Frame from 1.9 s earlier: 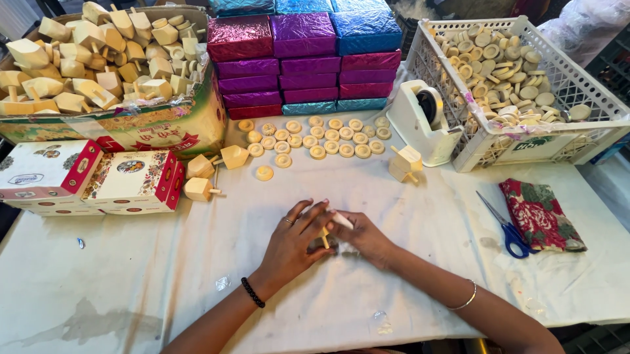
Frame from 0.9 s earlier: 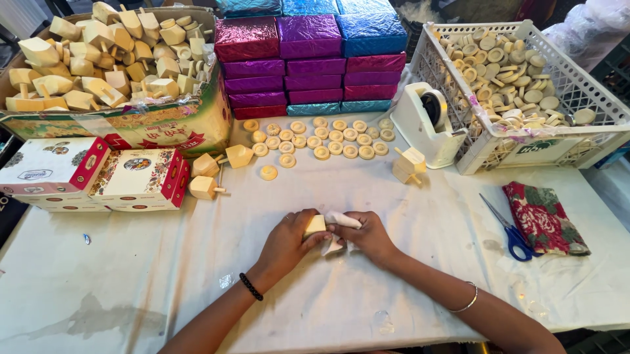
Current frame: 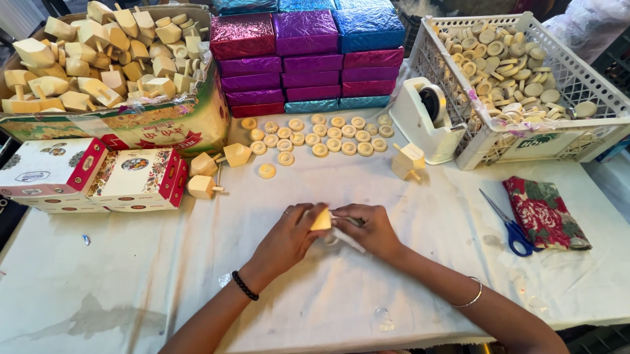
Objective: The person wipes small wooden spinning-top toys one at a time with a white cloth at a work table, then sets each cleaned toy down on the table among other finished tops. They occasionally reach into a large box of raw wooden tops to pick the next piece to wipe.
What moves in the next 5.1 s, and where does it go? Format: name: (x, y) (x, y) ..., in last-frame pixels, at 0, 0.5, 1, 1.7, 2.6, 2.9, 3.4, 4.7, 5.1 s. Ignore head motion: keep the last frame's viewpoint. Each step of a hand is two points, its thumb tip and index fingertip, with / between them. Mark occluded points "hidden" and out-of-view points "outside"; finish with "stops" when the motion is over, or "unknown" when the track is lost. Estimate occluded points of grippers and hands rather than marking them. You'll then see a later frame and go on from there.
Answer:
white cloth: (344, 236) (332, 211) (339, 204) (320, 224) (382, 179) (450, 157) (442, 168) (380, 187) (316, 219)
wooden spinning top: (321, 220) (319, 219) (323, 209) hidden (370, 177) (440, 160) (432, 174) (436, 183) (436, 183)
wooden spinning top: (202, 187) (202, 187) (202, 187) (202, 187) (202, 187) (201, 183) (201, 183) (323, 217) (304, 229)
left hand: (322, 230)/(324, 207) (308, 212)/(329, 213) (306, 209)/(323, 212) (320, 230)/(325, 217) (286, 206)/(289, 195) (233, 194)/(215, 172) (217, 194)/(203, 173) (319, 232)/(318, 209) (321, 240)/(312, 225)
right hand: (336, 223)/(335, 214) (341, 223)/(335, 214) (346, 212)/(341, 202) (331, 239)/(320, 219) (369, 203)/(368, 171) (428, 172)/(449, 149) (431, 188)/(438, 164) (375, 188)/(370, 169) (326, 238)/(313, 209)

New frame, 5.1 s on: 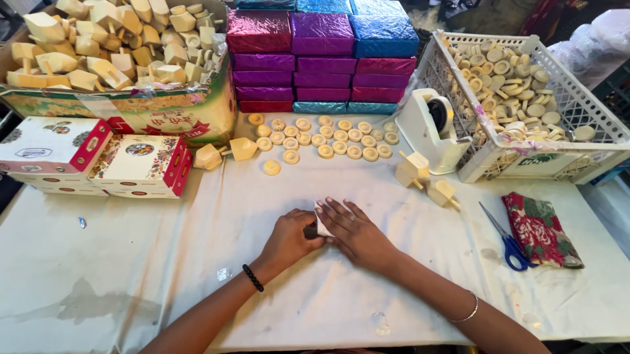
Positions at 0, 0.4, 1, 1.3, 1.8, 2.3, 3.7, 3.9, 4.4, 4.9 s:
white cloth: (322, 220) (355, 219) (347, 230) (342, 231) (339, 234) (342, 233) (339, 253) (339, 242) (360, 239) (471, 192)
wooden spinning top: (313, 228) (323, 217) (330, 229) (334, 225) (318, 220) (327, 228) hidden hidden (344, 228) (480, 158)
left hand: (325, 241)/(317, 226) (323, 231)/(316, 205) (333, 243)/(329, 215) (336, 242)/(331, 213) (334, 245)/(329, 218) (329, 241)/(327, 216) (325, 240)/(322, 192) (322, 238)/(328, 196) (323, 232)/(324, 193) (320, 224)/(318, 190)
right hand: (330, 240)/(320, 210) (358, 226)/(344, 208) (364, 230)/(334, 216) (347, 236)/(337, 216) (357, 232)/(340, 226) (350, 229)/(344, 216) (335, 244)/(333, 228) (341, 227)/(341, 222) (346, 239)/(345, 215) (466, 166)/(495, 164)

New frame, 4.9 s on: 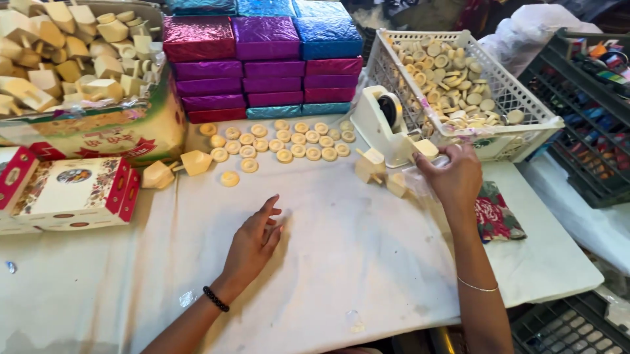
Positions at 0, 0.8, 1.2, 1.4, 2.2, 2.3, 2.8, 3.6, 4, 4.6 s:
white cloth: (421, 181) (422, 198) (391, 176) (389, 170) (411, 154) (429, 153) (470, 163) (470, 162) (440, 154) (428, 158)
wooden spinning top: (424, 149) (406, 173) (385, 143) (386, 140) (414, 120) (434, 125) (473, 130) (472, 128) (441, 115) (424, 124)
left hand: (281, 230)/(276, 195) (282, 230)/(278, 198) (282, 232)/(278, 200) (276, 231)/(279, 200) (293, 219)/(297, 189) (321, 204)/(328, 170) (365, 168)/(387, 169) (365, 170)/(377, 152) (374, 172)/(372, 152) (373, 175)/(371, 151)
right hand: (415, 157)/(439, 152) (408, 183)/(423, 172) (392, 153)/(397, 137) (394, 150)/(390, 130) (426, 130)/(425, 119) (456, 125)/(444, 116) (492, 126)/(464, 123) (491, 125)/(460, 122) (463, 125)/(445, 125) (443, 126)/(429, 125)

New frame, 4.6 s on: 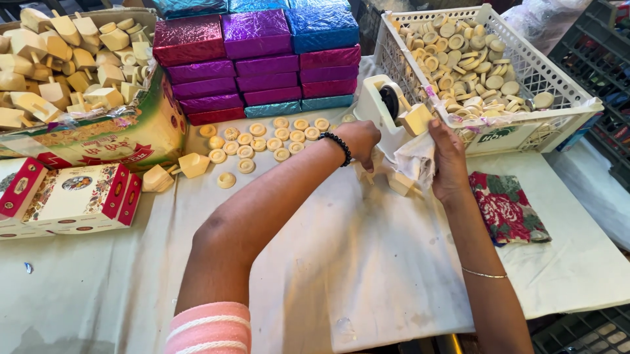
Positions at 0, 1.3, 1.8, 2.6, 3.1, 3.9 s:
white cloth: (416, 158) (379, 179) (372, 233) stops
wooden spinning top: (401, 183) (401, 183) (401, 183) (397, 177) (418, 155) (385, 126)
wooden spinning top: (416, 120) (376, 143) stops
left hand: (369, 174)/(368, 148) (338, 180)/(326, 154) (352, 186)/(347, 138) (377, 165)/(370, 133) (385, 150)/(382, 113) (376, 133)/(377, 115)
right hand: (436, 121)/(422, 121) (372, 152)/(391, 143) (407, 164)/(402, 150) (402, 190)/(403, 165) (411, 153)/(408, 132) (396, 145)/(389, 110)

